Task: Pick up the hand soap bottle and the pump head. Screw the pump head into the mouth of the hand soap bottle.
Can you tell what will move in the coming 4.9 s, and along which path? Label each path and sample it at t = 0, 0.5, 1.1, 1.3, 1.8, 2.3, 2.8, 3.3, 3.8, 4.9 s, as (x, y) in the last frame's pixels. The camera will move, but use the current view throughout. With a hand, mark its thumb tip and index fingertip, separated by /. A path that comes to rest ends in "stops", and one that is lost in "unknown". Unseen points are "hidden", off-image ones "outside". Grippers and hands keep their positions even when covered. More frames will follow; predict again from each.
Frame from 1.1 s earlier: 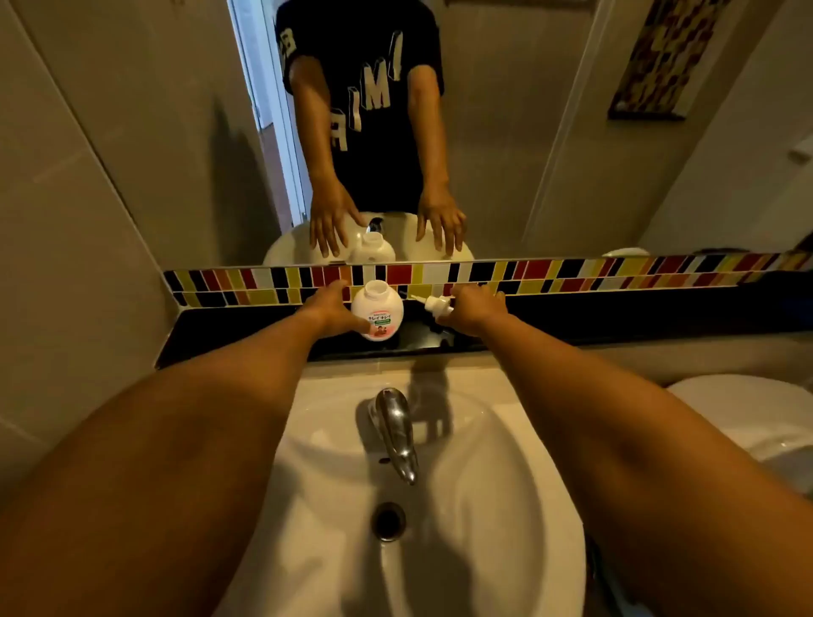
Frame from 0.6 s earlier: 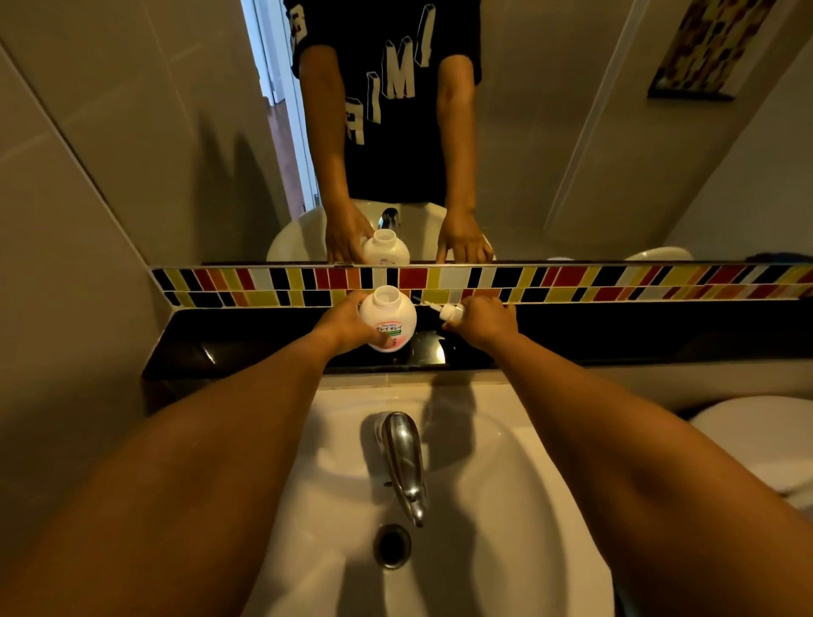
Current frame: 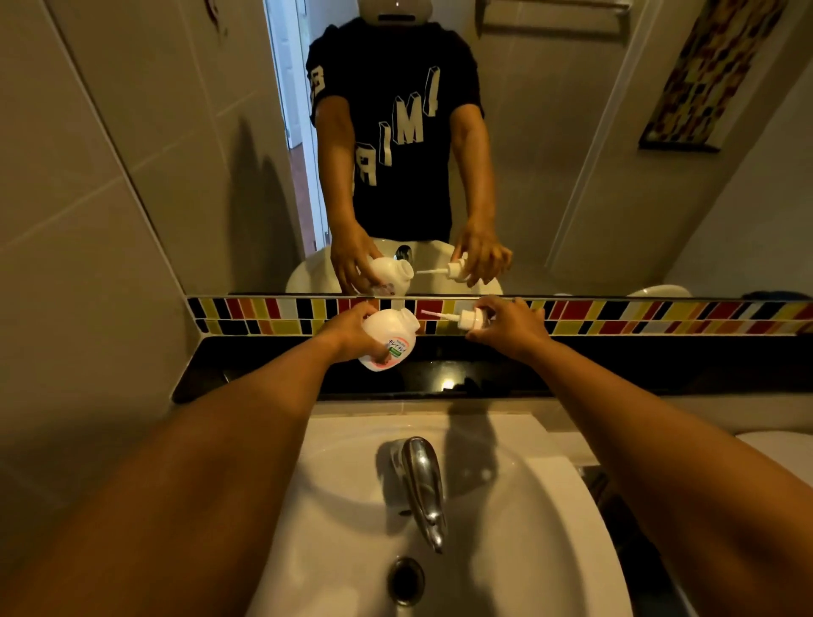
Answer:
white hand soap bottle: (389, 337) (405, 346) (409, 341) (414, 330) (414, 328) (419, 336) (427, 323) (430, 325) (424, 327) (415, 328)
white pump head: (473, 319) (455, 330) (449, 315) (453, 295) (450, 284) (454, 283) (465, 268) (468, 275) (463, 281) (455, 289)
left hand: (390, 358)/(380, 317) (403, 365)/(400, 323) (407, 358)/(404, 320) (413, 347)/(409, 312) (412, 339)/(411, 313) (410, 337)/(414, 331) (418, 318)/(421, 322) (426, 328)/(427, 315) (423, 332)/(419, 314) (416, 335)/(411, 309)
right hand: (466, 334)/(475, 308) (455, 349)/(447, 314) (452, 321)/(446, 274) (453, 303)/(454, 286) (447, 307)/(440, 305) (452, 304)/(442, 300) (458, 286)/(446, 283) (448, 281)/(449, 284) (446, 278)/(441, 299) (436, 299)/(437, 304)

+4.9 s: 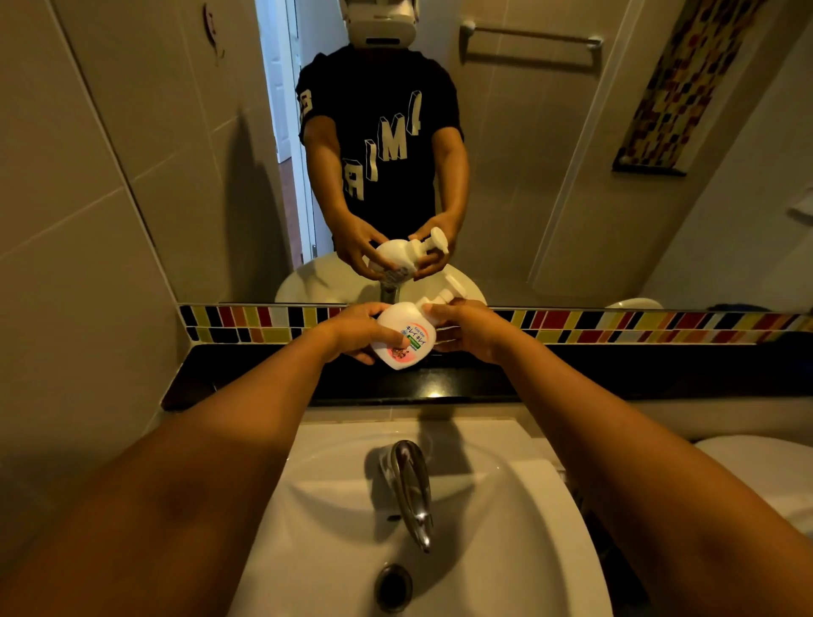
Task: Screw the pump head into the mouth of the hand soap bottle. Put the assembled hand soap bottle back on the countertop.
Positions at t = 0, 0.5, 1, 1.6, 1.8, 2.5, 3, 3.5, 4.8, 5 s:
white pump head: (442, 298) (443, 301) (441, 296) (442, 295) (442, 301) (443, 300) (442, 297) (432, 299) (419, 292) (416, 298)
left hand: (405, 342)/(400, 317) (405, 344)/(403, 322) (407, 339)/(403, 321) (403, 342)/(403, 331) (403, 345)/(403, 334) (415, 351)/(402, 323) (423, 353)/(399, 320) (414, 356)/(402, 335) stops
right hand: (424, 308)/(425, 312) (422, 309)/(423, 317) (423, 304)/(419, 311) (426, 307)/(417, 311) (427, 311)/(419, 316) (426, 311)/(422, 310) (424, 307)/(424, 303) (427, 312)/(421, 306) (426, 347)/(421, 324) (422, 354)/(421, 328)

